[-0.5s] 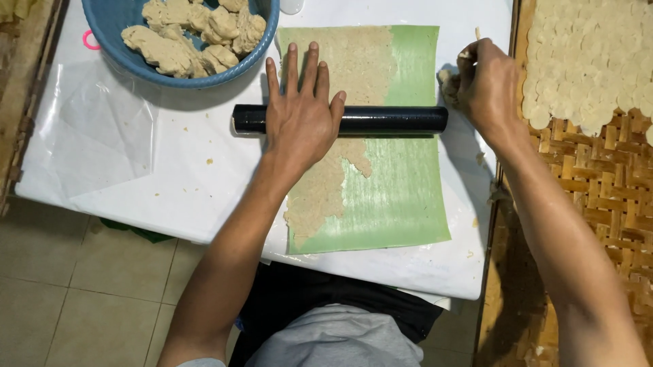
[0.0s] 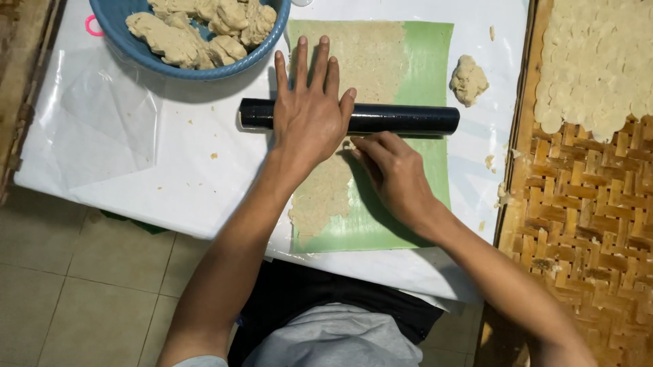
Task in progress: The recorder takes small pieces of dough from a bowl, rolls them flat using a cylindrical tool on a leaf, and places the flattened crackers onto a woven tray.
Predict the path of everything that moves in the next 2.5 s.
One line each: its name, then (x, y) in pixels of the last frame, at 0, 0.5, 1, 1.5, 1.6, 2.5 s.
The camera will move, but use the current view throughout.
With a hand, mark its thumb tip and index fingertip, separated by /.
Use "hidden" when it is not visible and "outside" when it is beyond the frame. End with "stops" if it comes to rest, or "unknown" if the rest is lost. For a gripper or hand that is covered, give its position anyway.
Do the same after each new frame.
black rolling pin: (350, 117) (349, 119) (348, 119) (347, 134) (345, 133) (349, 191)
left hand: (352, 91)/(329, 59) (352, 94)/(328, 63) (352, 97)/(328, 64) (353, 125)/(329, 92) (350, 132)/(326, 96) (335, 215)/(322, 177)
right hand: (356, 154)/(353, 140) (348, 166)/(348, 155) (349, 170)/(348, 155) (355, 175)/(354, 171) (370, 132)/(369, 126) (373, 209)/(377, 169)

